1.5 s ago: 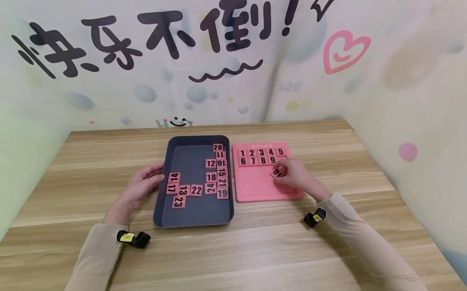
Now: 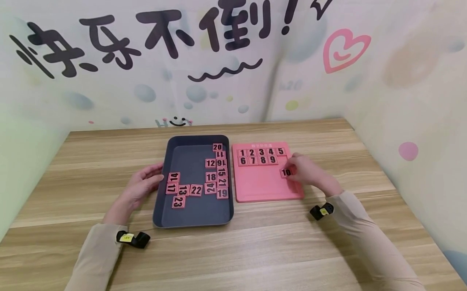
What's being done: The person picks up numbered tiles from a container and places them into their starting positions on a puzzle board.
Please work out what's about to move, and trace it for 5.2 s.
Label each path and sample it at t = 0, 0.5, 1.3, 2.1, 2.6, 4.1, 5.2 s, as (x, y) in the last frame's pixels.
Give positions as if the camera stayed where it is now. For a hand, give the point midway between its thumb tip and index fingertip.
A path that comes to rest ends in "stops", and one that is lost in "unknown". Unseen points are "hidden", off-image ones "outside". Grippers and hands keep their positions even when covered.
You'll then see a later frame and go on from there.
pink number 10 tile: (286, 173) (284, 163) hidden (282, 159) stops
pink number 11 tile: (220, 154) (220, 154) (220, 154) (220, 154) hidden (206, 156) (206, 148)
right hand: (285, 174) (284, 165) (275, 154) (214, 149) (211, 151) (204, 155) (204, 149)

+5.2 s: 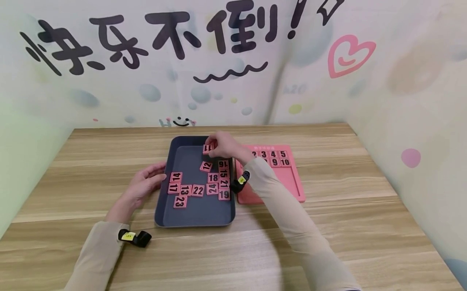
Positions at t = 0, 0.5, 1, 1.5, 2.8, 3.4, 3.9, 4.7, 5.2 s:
pink number 11 tile: (209, 149) (223, 150) (246, 164) (252, 176) (247, 176) (246, 172) stops
right hand: (207, 150) (222, 151) (245, 165) (251, 179) (249, 181) (250, 178) (245, 170) (210, 174) (199, 164)

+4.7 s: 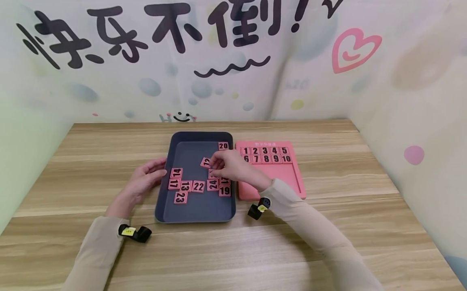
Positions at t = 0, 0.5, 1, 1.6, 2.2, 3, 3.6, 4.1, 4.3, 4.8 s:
pink number 12 tile: (207, 162) (207, 162) (206, 162) (206, 162) (206, 162) (209, 150) (242, 158) (260, 168) stops
right hand: (210, 170) (199, 160) (199, 157) (203, 159) (204, 164) (206, 152) (239, 161) (257, 171) (260, 173) (261, 176)

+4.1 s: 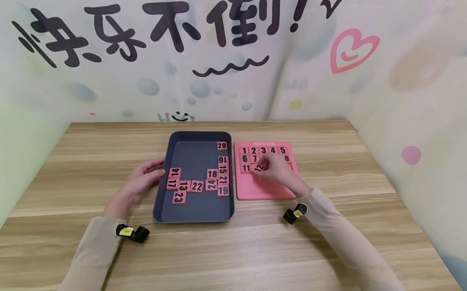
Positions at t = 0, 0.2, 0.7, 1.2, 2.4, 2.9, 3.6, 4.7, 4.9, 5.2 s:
pink number 13 tile: (184, 186) (184, 186) (184, 186) (184, 186) (184, 186) (184, 186) (184, 186) (183, 178) (184, 174) (193, 169)
right hand: (256, 171) (258, 173) (259, 176) (259, 173) (226, 162) (196, 166) (180, 175) (185, 179) (186, 175) (195, 169)

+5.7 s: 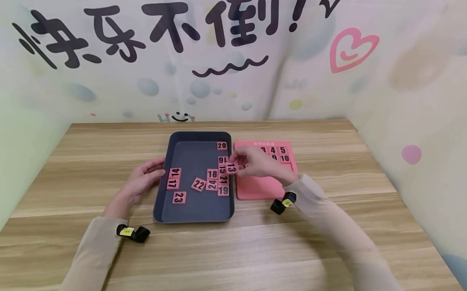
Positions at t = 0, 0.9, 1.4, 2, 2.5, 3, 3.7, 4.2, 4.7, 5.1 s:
pink number 13 tile: (231, 168) (269, 176) (268, 175) (267, 169) stops
right hand: (234, 168) (270, 177) (268, 178) (268, 171) (269, 169) (267, 166) (214, 153) (181, 160) (174, 171) (174, 171)

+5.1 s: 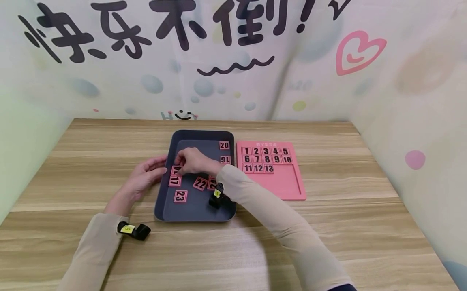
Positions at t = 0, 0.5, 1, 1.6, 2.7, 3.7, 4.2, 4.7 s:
pink number 14 tile: (177, 171) (177, 169) (186, 161) (235, 156) (285, 171) (279, 169) stops
right hand: (176, 170) (177, 169) (186, 161) (235, 159) (283, 174) (282, 173) (278, 166) (239, 158)

